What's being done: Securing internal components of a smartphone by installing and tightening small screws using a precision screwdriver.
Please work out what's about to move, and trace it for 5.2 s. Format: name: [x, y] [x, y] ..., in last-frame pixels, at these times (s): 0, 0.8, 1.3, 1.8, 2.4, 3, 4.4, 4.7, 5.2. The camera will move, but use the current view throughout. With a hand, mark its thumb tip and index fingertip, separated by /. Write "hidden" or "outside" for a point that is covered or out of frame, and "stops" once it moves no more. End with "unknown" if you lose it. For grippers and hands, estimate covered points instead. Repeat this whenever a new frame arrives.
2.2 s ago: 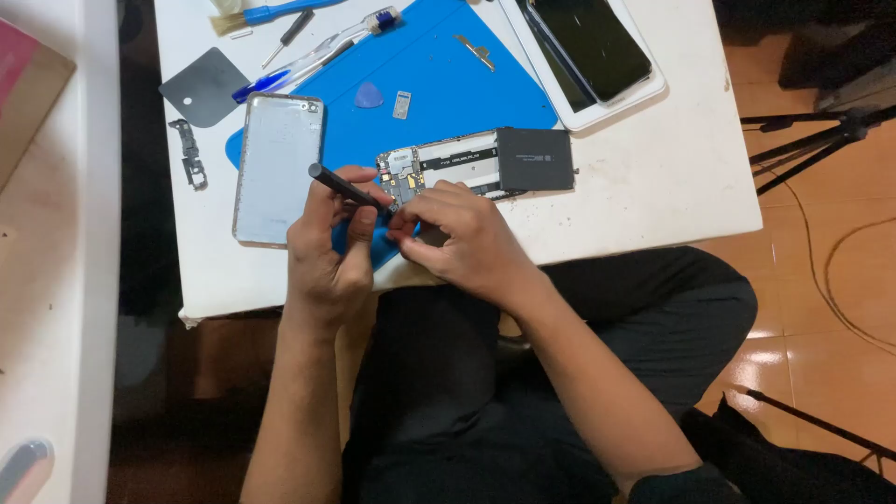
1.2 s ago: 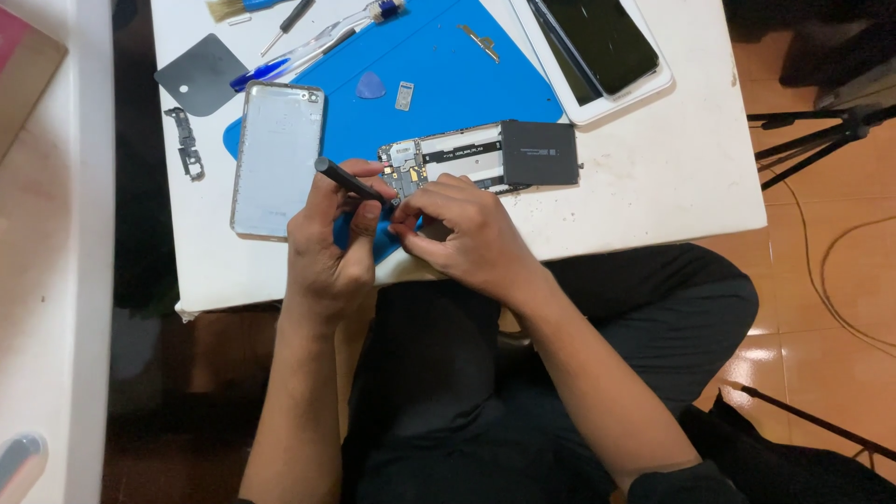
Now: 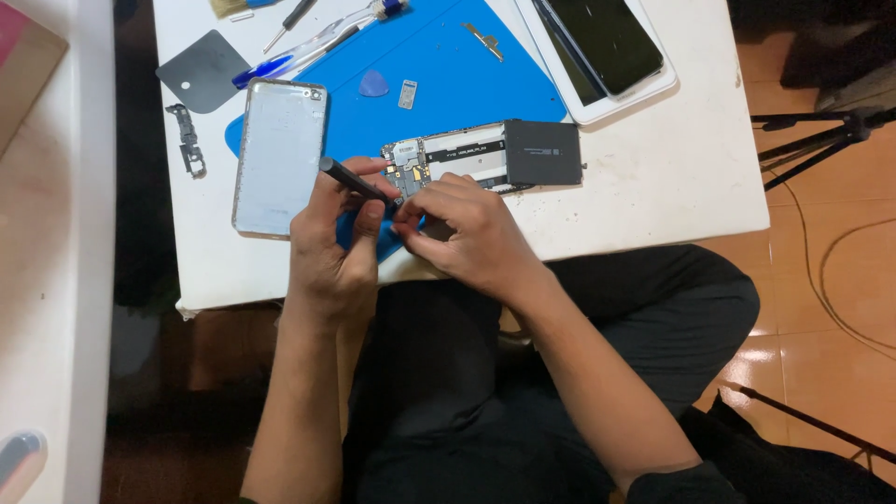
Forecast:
black precision screwdriver: [358, 183] [367, 185] [363, 189] [363, 190] [359, 188] [369, 189] [320, 173] [321, 173] [338, 177]
left hand: [371, 199]/[379, 163] [387, 201]/[379, 153] [396, 202]/[389, 158] [390, 198]/[388, 159] [387, 201]/[336, 137] [392, 207]/[334, 141] [366, 187]/[237, 133] [370, 187]/[239, 129] [382, 196]/[271, 133]
right hand: [391, 227]/[402, 226] [390, 226]/[403, 228] [388, 227]/[409, 229] [388, 227]/[407, 228] [390, 228]/[398, 224] [393, 228]/[397, 221] [403, 220]/[405, 197] stops

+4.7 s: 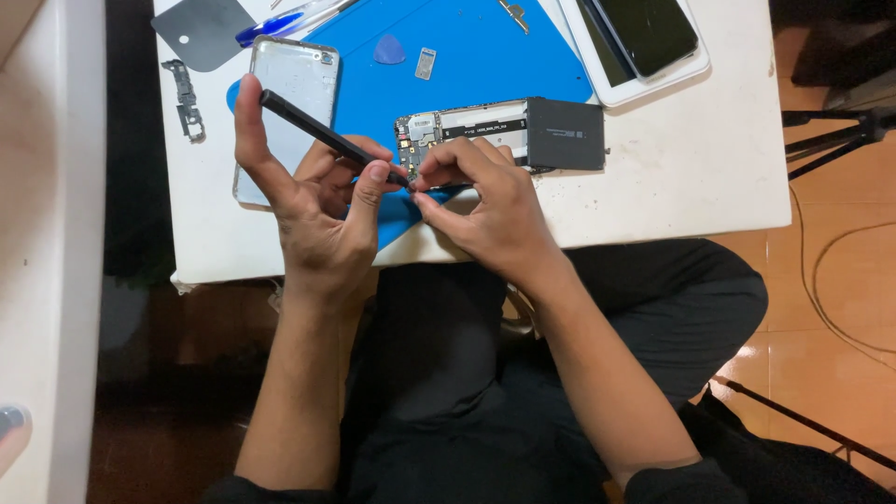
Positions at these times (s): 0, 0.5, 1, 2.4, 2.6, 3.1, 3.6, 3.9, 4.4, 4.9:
black precision screwdriver: [336, 143] [355, 148] [369, 159] [355, 156] [361, 154] [367, 153] [372, 154] [376, 156] [368, 163] [371, 172]
left hand: [387, 161]/[249, 88] [400, 171]/[285, 94] [403, 185]/[318, 106] [389, 180]/[304, 124] [395, 182]/[325, 124] [398, 180]/[329, 119] [401, 182]/[334, 120] [406, 180]/[347, 130] [400, 176]/[340, 138] [398, 181]/[347, 158]
right hand: [420, 199]/[421, 177] [423, 203]/[421, 176] [420, 203]/[420, 172] [422, 198]/[416, 162] stops

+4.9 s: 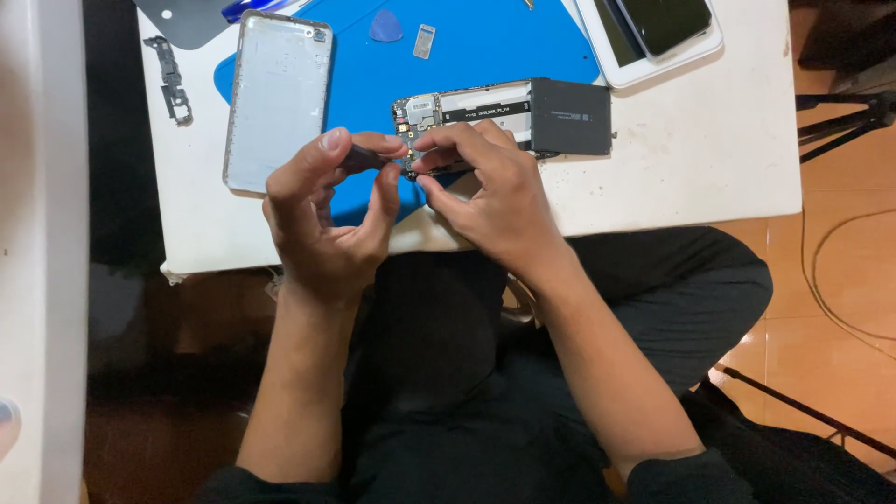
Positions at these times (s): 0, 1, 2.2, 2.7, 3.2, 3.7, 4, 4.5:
left hand: [395, 166]/[341, 141] [379, 164]/[340, 144] [392, 172]/[353, 152] [406, 161]/[344, 151] [403, 159]/[343, 147] [413, 166]/[359, 151] [399, 157]/[349, 120] [402, 153]/[358, 130]

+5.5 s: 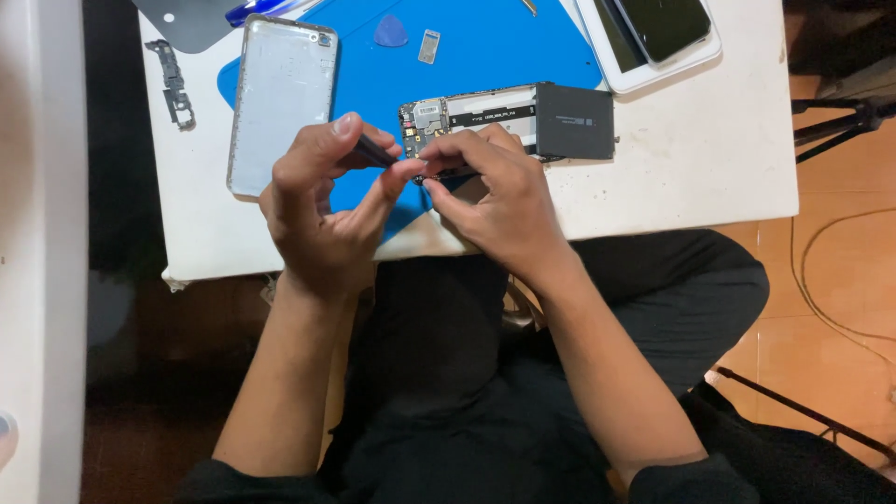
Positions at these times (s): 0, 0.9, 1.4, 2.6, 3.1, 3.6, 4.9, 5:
black precision screwdriver: [375, 151] [391, 151] [385, 156] [405, 159] [393, 157] [380, 146] [400, 27] outside
left hand: [418, 162]/[350, 127] [425, 172]/[374, 129] [404, 166]/[364, 140] [425, 166]/[392, 138] [422, 162]/[381, 138] [409, 147]/[364, 127] [422, 83]/outside [412, 16]/outside
right hand: [427, 180]/[423, 160] [422, 182]/[426, 161] [426, 182]/[425, 161] [428, 183]/[425, 160] [487, 168]/[457, 138] [487, 165]/[462, 136] [499, 134]/[481, 165] [499, 139]/[482, 171]

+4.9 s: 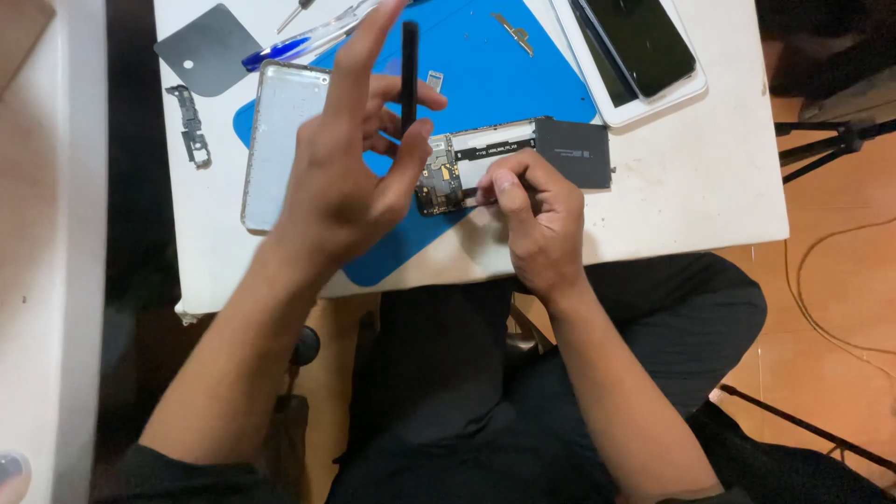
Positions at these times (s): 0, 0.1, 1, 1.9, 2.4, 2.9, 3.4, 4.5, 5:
black precision screwdriver: [409, 77] [407, 41] [433, 30] [424, 68] [424, 66] [424, 69] [427, 75] [433, 71] [432, 65]
left hand: [428, 125]/[389, 14] [418, 65]/outside [452, 37]/[446, 23] [436, 26]/[432, 58] [438, 31]/[435, 54] [434, 39]/[436, 57] [443, 60]/[441, 71] [462, 106]/[466, 83] [461, 99]/[466, 73]
right hand: [502, 171]/[485, 198] [501, 174]/[486, 204] [454, 200]/[457, 213] [474, 176]/[483, 152] [484, 169]/[483, 153] [487, 164]/[488, 154] [499, 158]/[499, 152] [502, 157]/[505, 142] [488, 164]/[499, 138]

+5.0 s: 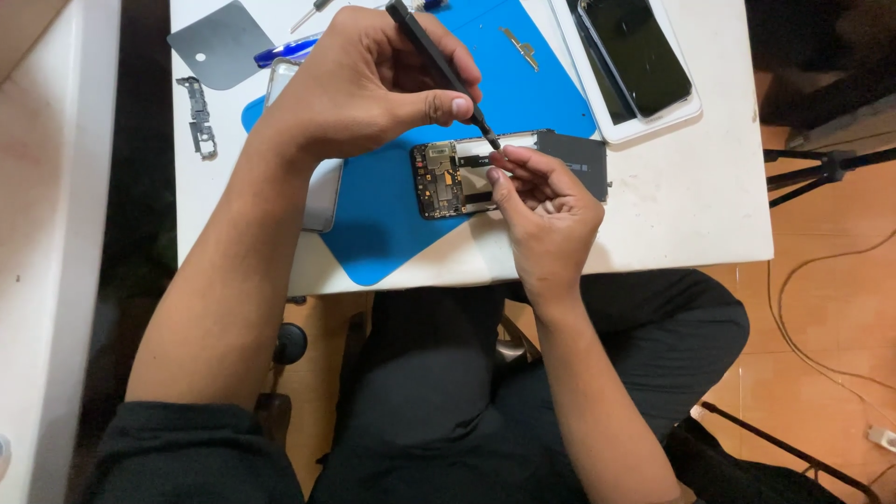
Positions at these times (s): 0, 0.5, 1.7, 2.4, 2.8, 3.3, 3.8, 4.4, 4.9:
black precision screwdriver: [445, 74] [446, 77] [442, 76] [432, 57] [429, 55] [427, 57] [354, 115] [346, 152] [378, 157]
opened smartphone with attached battery: [503, 171] [503, 171] [503, 171] [505, 176] [507, 180] [507, 183] [506, 183] [506, 192] [503, 193]
left hand: [472, 109]/[478, 85] [474, 113]/[481, 86] [453, 68]/[446, 49] [423, 33]/[422, 39] [397, 29]/[403, 49] [397, 34]/[407, 46] [393, 135]/[323, 55] [378, 173]/[301, 115] [403, 182]/[347, 120]
right hand: [492, 172]/[504, 148] [500, 168]/[503, 153] [515, 172]/[497, 166] [460, 238]/[468, 210] [451, 244]/[476, 204] [436, 248]/[470, 195] [437, 245]/[472, 186] [444, 266]/[461, 195] [441, 267]/[457, 198]

